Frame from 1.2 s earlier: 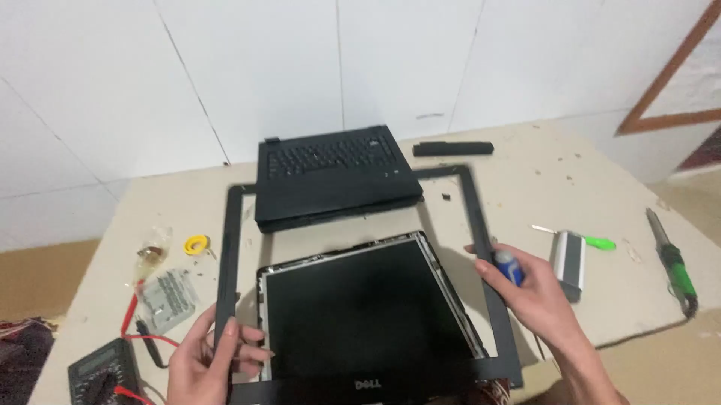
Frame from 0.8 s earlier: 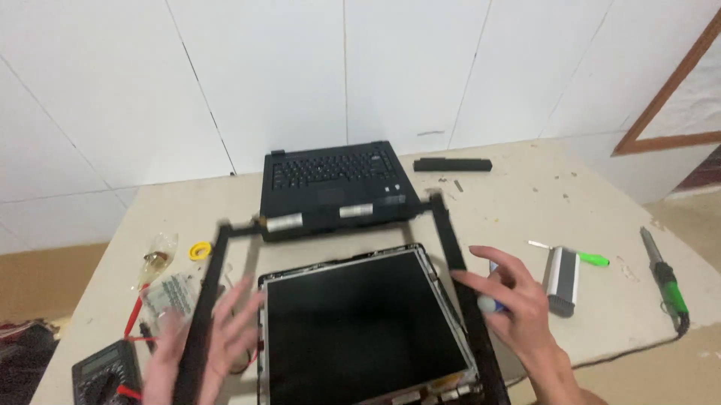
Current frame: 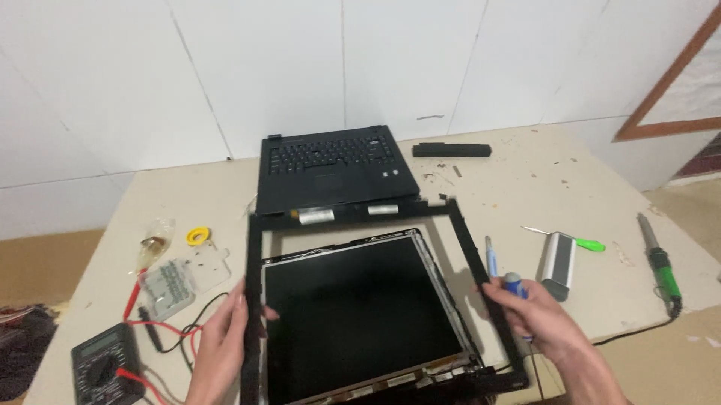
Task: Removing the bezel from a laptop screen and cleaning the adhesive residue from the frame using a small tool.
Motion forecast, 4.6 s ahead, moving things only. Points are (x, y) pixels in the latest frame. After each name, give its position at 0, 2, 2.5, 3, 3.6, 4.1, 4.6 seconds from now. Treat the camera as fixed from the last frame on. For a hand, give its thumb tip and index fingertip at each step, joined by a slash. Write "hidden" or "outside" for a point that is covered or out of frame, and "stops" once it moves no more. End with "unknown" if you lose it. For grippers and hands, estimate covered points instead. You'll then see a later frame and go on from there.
black laptop screen bezel: (372, 301) outside outside outside (355, 311) (354, 314) (354, 318)
laptop LCD screen panel: (363, 317) (434, 236) (561, 164) (540, 188) (558, 173) stops
blue-handled screwdriver: (519, 306) (715, 340) outside (719, 376) (507, 321) (413, 234) (413, 234)
left hand: (243, 296)/(248, 277) (428, 252)/(423, 252) (601, 181)/(577, 197) (585, 183)/(600, 202) (268, 312)/(281, 292) unknown
right hand: (492, 288)/(491, 296) outside outside outside (485, 268)/(476, 271) (495, 226)/(497, 212) (491, 247)/(502, 257)

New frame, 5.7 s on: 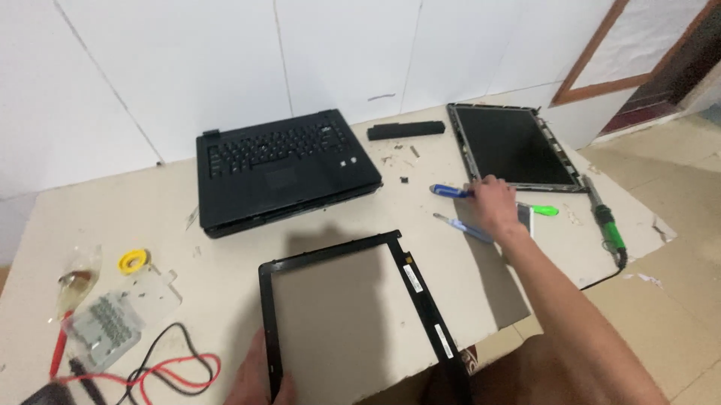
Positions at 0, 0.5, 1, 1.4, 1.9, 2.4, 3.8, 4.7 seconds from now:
black laptop screen bezel: (355, 334) (378, 333) (384, 329) (372, 329) stops
light blue toothbrush-like tool: (464, 228) (449, 214) (316, 268) (318, 288) (304, 278) (300, 272) (297, 290) (307, 323)
left hand: (289, 371)/(269, 317) (289, 354)/(287, 329) (299, 359)/(297, 328) (291, 359)/(293, 327) (307, 360)/(284, 333) (307, 360)/(287, 331) (287, 357)/(280, 336) (281, 360)/(275, 327)
right hand: (467, 198)/(468, 189) (463, 235)/(462, 225) (328, 277)/(314, 260) (325, 292)/(305, 285) (307, 280)/(291, 268) (302, 279)/(290, 265) (300, 301)/(289, 286) (314, 335)/(300, 323)

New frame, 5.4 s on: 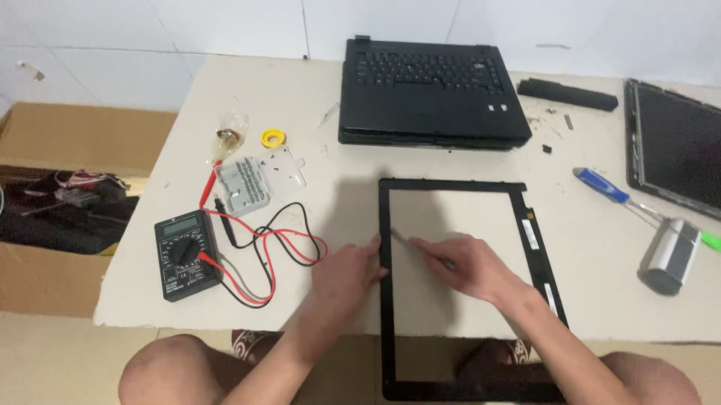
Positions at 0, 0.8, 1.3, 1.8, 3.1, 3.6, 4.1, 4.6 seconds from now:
light blue toothbrush-like tool: (422, 250) (412, 216) (401, 211) (414, 225) (410, 258) (413, 308) (418, 227) (409, 201)
left hand: (384, 271)/(382, 238) (382, 269)/(381, 238) (380, 272)/(381, 238) (382, 271)/(380, 238) (393, 390)/outside (398, 376)/outside (396, 362)/(385, 388) (391, 370)/(378, 390)
right hand: (429, 259)/(414, 241) (417, 225)/(407, 212) (404, 225)/(407, 225) (420, 229)/(411, 218) (426, 270)/(403, 247) (427, 319)/(403, 303) (431, 234)/(416, 219) (421, 208)/(407, 188)

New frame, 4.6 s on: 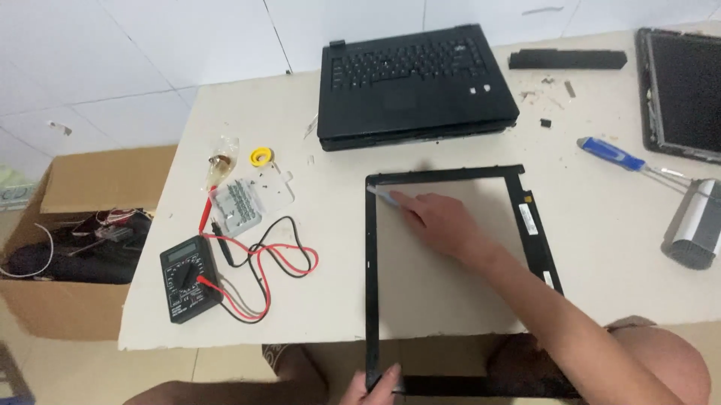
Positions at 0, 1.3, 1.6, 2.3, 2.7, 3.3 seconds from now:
black laptop screen bezel: (462, 276) (460, 277) (458, 271) (456, 265) (460, 259) (451, 262)
light blue toothbrush-like tool: (394, 202) (409, 316) (395, 306) (397, 304) (410, 310) (392, 323)
left hand: (396, 376)/(384, 398) (408, 377)/outside (402, 367)/(380, 403) (372, 365)/outside (376, 374)/outside (364, 369)/outside
right hand: (406, 209)/(392, 190) (427, 317)/(402, 305) (423, 325)/(396, 299) (420, 321)/(399, 299) (435, 331)/(410, 314) (422, 340)/(400, 324)

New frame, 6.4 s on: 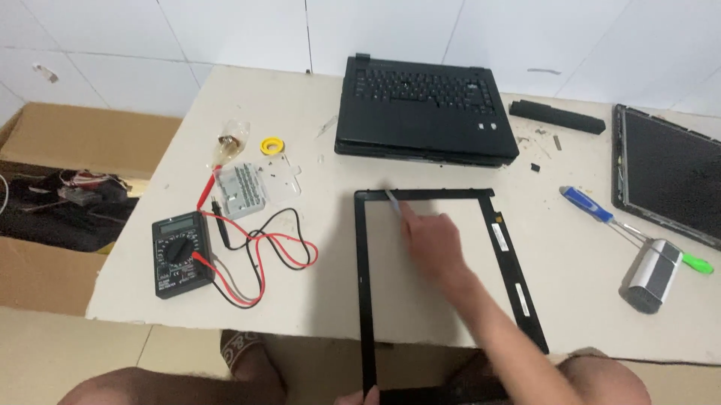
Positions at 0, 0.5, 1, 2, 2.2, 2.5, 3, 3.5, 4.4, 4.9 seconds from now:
black laptop screen bezel: hidden hidden (431, 276) (416, 263) (422, 264) stops
light blue toothbrush-like tool: (397, 207) (415, 212) (383, 211) (373, 366) (370, 314) (367, 319) (367, 290) (363, 352) (410, 339) (497, 320)
right hand: (406, 222)/(403, 207) (420, 232)/(418, 218) (393, 224)/(383, 205) (395, 372)/(366, 366) (390, 330)/(370, 310) (388, 334)/(366, 318) (387, 303)/(368, 292) (386, 362)/(358, 347) (426, 332)/(407, 333) (507, 346)/(490, 309)

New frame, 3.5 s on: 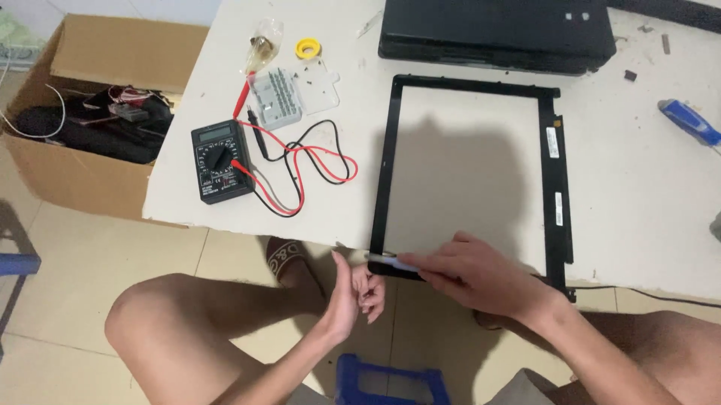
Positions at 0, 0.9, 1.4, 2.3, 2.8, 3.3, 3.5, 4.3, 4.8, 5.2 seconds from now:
black laptop screen bezel: (471, 182) (473, 180) (472, 183) (493, 203) (488, 199) (491, 204) (493, 198) (488, 203) (486, 205) (456, 190)
light blue toothbrush-like tool: (403, 264) (454, 255) (561, 241) (512, 348) (544, 357) (645, 361) (644, 362) (619, 326) (650, 355) (514, 299)
left hand: (333, 257)/(358, 291) (367, 255)/(376, 307) (382, 261)/(374, 302) (410, 295)/(427, 291) (405, 289)/(422, 287) (409, 295)/(424, 294) (409, 295)/(424, 292) (409, 292)/(425, 299) (337, 248)/(351, 279) (394, 301)/(387, 296)
right hand: (427, 275)/(398, 259) (473, 249)/(452, 249) (570, 268)/(553, 228) (516, 381)/(509, 370) (555, 392)/(545, 388) (643, 369)/(645, 346) (641, 374)/(637, 349) (621, 342)/(624, 314) (676, 373)/(671, 337) (530, 322)/(512, 302)

